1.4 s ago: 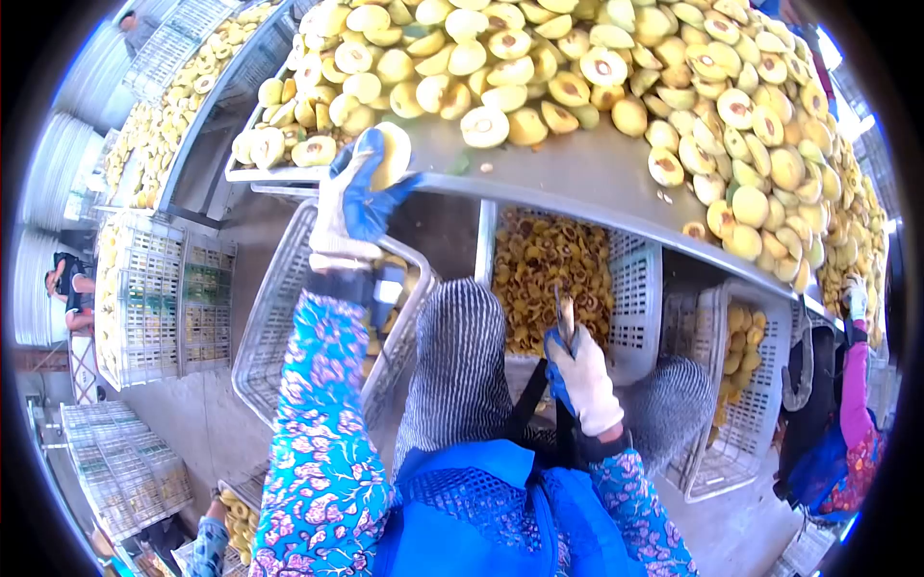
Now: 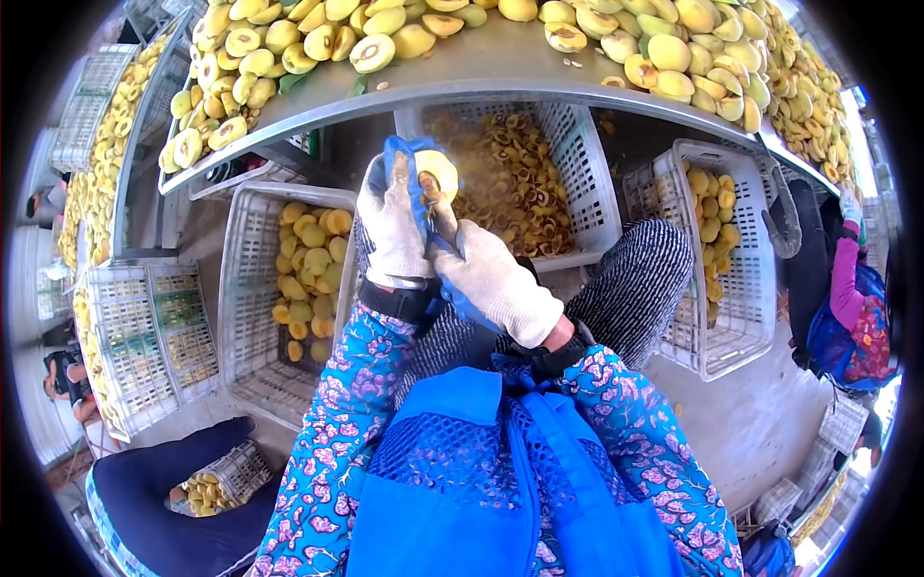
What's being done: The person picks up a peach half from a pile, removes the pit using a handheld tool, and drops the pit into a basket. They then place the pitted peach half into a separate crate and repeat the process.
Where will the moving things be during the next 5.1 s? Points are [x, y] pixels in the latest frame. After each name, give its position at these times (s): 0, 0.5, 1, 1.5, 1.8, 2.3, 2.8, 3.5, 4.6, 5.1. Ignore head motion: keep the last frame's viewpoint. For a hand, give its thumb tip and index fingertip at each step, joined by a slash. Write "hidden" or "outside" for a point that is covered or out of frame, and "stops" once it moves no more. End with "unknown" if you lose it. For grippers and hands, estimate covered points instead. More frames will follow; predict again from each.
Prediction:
metal pitting tool: [443, 219] [461, 235] [514, 228] [506, 215] [529, 189] [441, 195] [451, 218] [469, 239] [466, 237] [532, 199]
yellow peach half: [435, 177] [464, 199] hidden hidden hidden hidden hidden hidden hidden hidden
peach half with leaf: [371, 53] [371, 53] [371, 53] [379, 59] [324, 49] [410, 165] [437, 185] [471, 203] [456, 198] [424, 151]
left hand: [404, 150]/[419, 150] [440, 158]/[457, 165] [270, 147]/[257, 137] [387, 59]/[365, 51] [300, 46]/[332, 38] [379, 141]/[409, 130] [403, 150]/[424, 149] [475, 161]/[470, 168] [427, 140]/[455, 154] [395, 126]/[428, 124]
right hand: [436, 252]/[450, 249] [489, 254]/[467, 289] [507, 245]/[522, 247] [500, 234]/[508, 235] [514, 213]/[520, 218] [442, 236]/[465, 224] [455, 260]/[476, 252] [459, 272]/[465, 284] [495, 260]/[474, 292] [527, 228]/[541, 226]

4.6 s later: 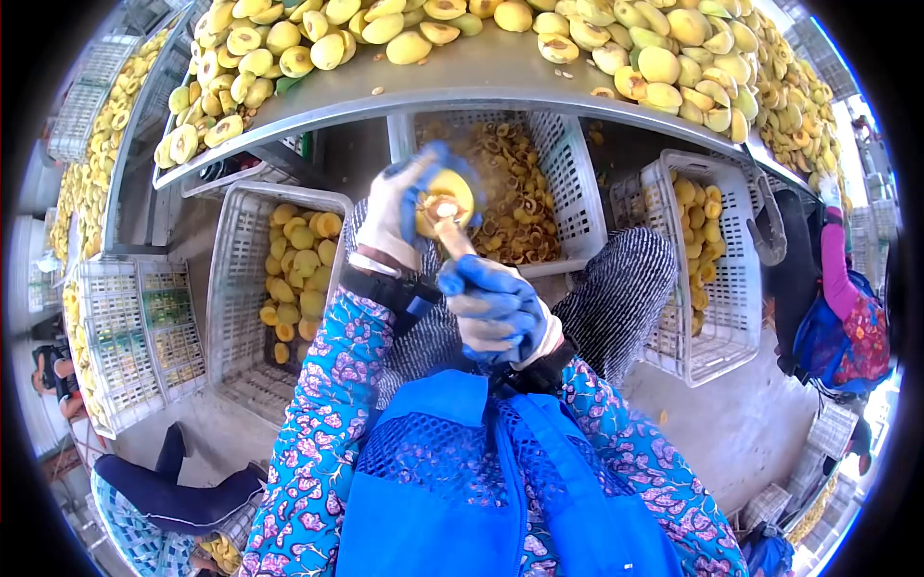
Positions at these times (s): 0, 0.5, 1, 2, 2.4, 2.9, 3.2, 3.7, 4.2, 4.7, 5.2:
metal pitting tool: [453, 238] [519, 205] [509, 231] [508, 210] [516, 203] [480, 177] [436, 198] [434, 215] [442, 203] [490, 213] [480, 207]
peach half with leaf: [445, 202] [416, 154] [237, 242] hidden hidden hidden hidden hidden hidden hidden hidden
yellow peach half: hidden hidden hidden hidden [290, 68] [357, 151] [398, 168] [421, 176] [422, 173] hidden hidden
left hand: [419, 145]/[446, 159] [389, 130]/[420, 129] [203, 233]/[224, 238] [306, 58]/[285, 55] [293, 66]/[278, 56] [306, 139]/[352, 120] [350, 144]/[387, 126] [387, 143]/[418, 145] [380, 135]/[424, 143] [194, 121]/[186, 114] [227, 77]/[208, 75]
right hand: [481, 261]/[460, 290] [513, 233]/[527, 232] [508, 248]/[522, 249] [500, 221]/[514, 231] [506, 224]/[515, 234] [469, 216]/[482, 218] [436, 233]/[461, 219] [437, 252]/[456, 241] [439, 242]/[454, 229] [481, 245]/[494, 244] [470, 234]/[490, 238]

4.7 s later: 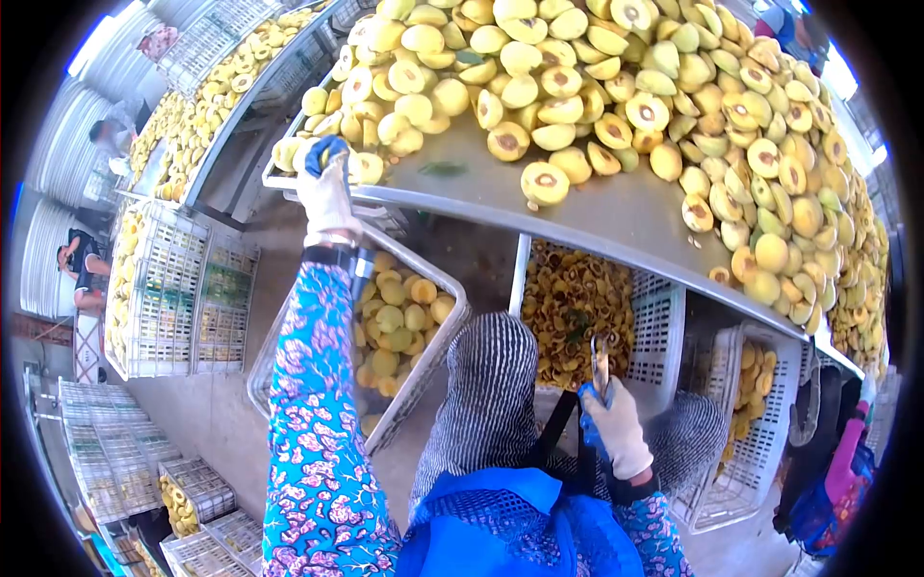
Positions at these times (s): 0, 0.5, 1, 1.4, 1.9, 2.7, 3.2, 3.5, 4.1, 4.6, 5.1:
metal pitting tool: [599, 366] [591, 356] [587, 367] [620, 362] [571, 365] [575, 393] [595, 377] [566, 352] [616, 372] [659, 355] [638, 345]
yellow peach half: hidden hidden [454, 170] [506, 225] [572, 336] [580, 355] [535, 307] [573, 315] [402, 312] hidden hidden
yellow peach half: [544, 183] [544, 183] [544, 183] [544, 183] [544, 183] [544, 183] [544, 183] [544, 183] [544, 183] [561, 183] [554, 264]
left hand: [339, 149]/[331, 136] [386, 115]/[364, 101] [445, 148]/[427, 131] [465, 188]/[508, 190] [573, 313]/[582, 290] [585, 304]/[595, 318] [500, 267]/[537, 260] [565, 297]/[569, 274] [392, 273]/[381, 247] [572, 205]/[553, 171] [533, 227]/[562, 225]
right hand: [583, 394]/[592, 393] [576, 380]/[589, 385] [572, 385]/[585, 384] [601, 384]/[609, 385] [560, 399]/[575, 396] [568, 422]/[553, 436] [584, 401]/[576, 412] [564, 390]/[581, 384] [608, 398]/[618, 396] [644, 373]/[641, 378] [619, 376]/[618, 377]

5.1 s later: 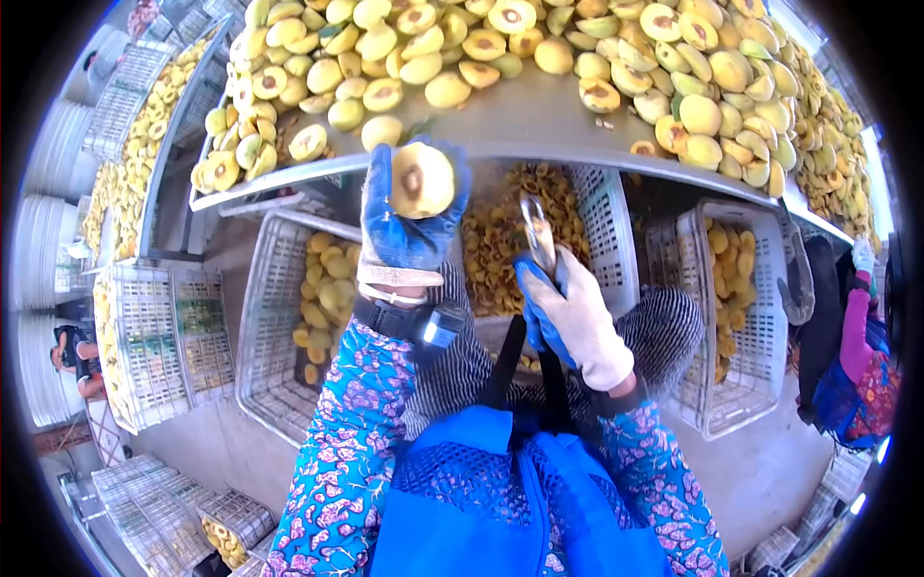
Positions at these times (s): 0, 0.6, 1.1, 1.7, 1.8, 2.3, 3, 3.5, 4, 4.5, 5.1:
metal pitting tool: [539, 235] [478, 281] [491, 306] [491, 329] [485, 324] [527, 292] [551, 243] [488, 275] [492, 292] [490, 295] [529, 289]
yellow peach half: [419, 180] [462, 250] [496, 267] [504, 291] [494, 278] hidden hidden hidden hidden hidden hidden
yellow peach half: [381, 133] [381, 133] [381, 133] [381, 133] [381, 133] [381, 133] [389, 147] [467, 244] [492, 262] [496, 260] [452, 239]
left hand: [371, 151]/[407, 140] [416, 220]/[460, 213] [493, 223]/[501, 231] [512, 240]/[521, 261] [484, 222]/[506, 246] [306, 211]/[294, 198] [345, 127]/[393, 114] [417, 207]/[467, 202] [477, 217]/[491, 229] [486, 214]/[487, 226] [407, 188]/[459, 199]
right hand: [523, 273]/[530, 276] [472, 322]/[495, 310] [477, 340]/[482, 344] [503, 344]/[488, 374] [504, 343]/[485, 376] [520, 314]/[537, 308] [534, 268]/[542, 276] [476, 308]/[500, 304] [480, 330]/[488, 328] [475, 321]/[483, 326] [531, 315]/[506, 331]

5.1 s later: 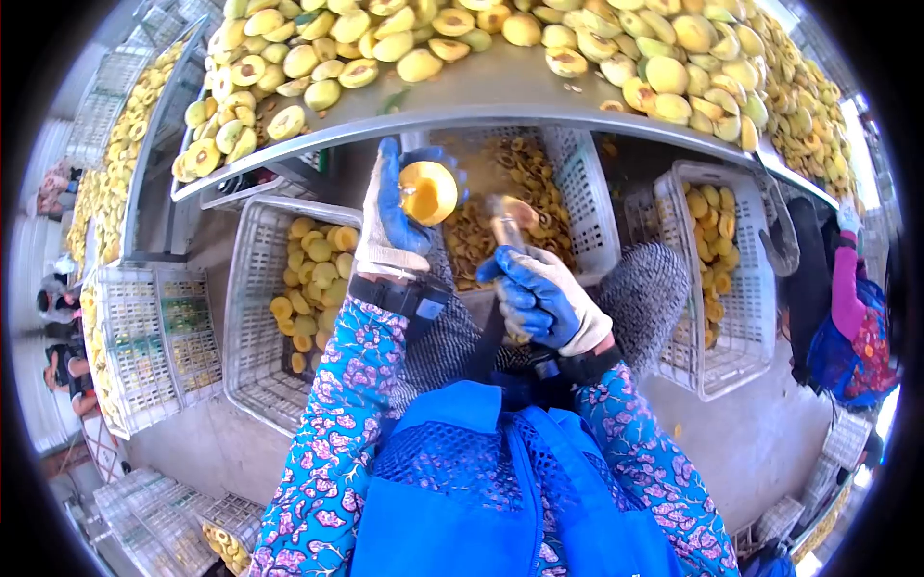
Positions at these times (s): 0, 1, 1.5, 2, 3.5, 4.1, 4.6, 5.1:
metal pitting tool: [505, 231] [504, 234] [539, 182] [476, 241] [477, 275] [471, 289] [510, 230] [516, 235]
yellow peach half: [286, 123] [305, 112] [491, 185] [449, 214] [482, 244] [479, 262] [305, 238] hidden
left hand: [382, 145]/[433, 153] [303, 108]/[294, 95] [462, 165]/[482, 151] [402, 176]/[452, 172] [492, 198]/[492, 211] [492, 216]/[496, 232] [273, 200]/[281, 192] [355, 60]/[336, 56]
right hand: [509, 256]/[485, 275] [493, 249]/[502, 255] [528, 188]/[514, 203] [476, 273]/[497, 260] [476, 297]/[469, 322] [492, 302]/[471, 328] [500, 257]/[501, 261] [511, 252]/[526, 249]

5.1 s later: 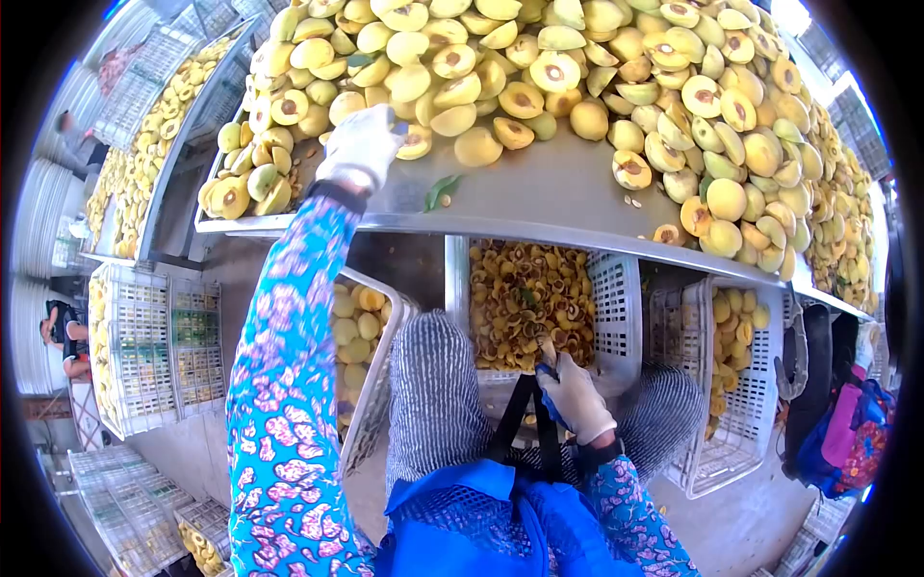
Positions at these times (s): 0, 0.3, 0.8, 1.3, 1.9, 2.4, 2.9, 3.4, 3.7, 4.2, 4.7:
metal pitting tool: [549, 353] [550, 347] [566, 335] [492, 376] [502, 412] [500, 409] [545, 402] [546, 362] [539, 356] [506, 351] [558, 352]
yellow peach half: [413, 141] [423, 155] [414, 271] [474, 354] [502, 368] [509, 373] [457, 324] hidden hidden hidden hidden
yellow peach half: [363, 172] [363, 172] [363, 172] [363, 172] [363, 172] [363, 172] [363, 172] [363, 172] [359, 161] [456, 307] [514, 366]
left hand: [411, 136]/[390, 124] [430, 163]/[415, 141] [374, 235]/[419, 228] [429, 314]/[476, 309] [515, 327]/[514, 329] [522, 333]/[523, 338] [412, 274]/[457, 282] [332, 200]/[322, 186] [373, 170]/[358, 146] [407, 274]/[459, 266] [486, 339]/[524, 325]
right hand: [542, 373]/[556, 366] [543, 364]/[554, 360] [551, 366]/[552, 366] [481, 410]/[502, 398] [492, 434]/[487, 442] [489, 429]/[488, 440] [559, 424]/[526, 447] [533, 377]/[536, 389] [528, 371]/[533, 378] [494, 384]/[516, 376] [536, 366]/[522, 368]

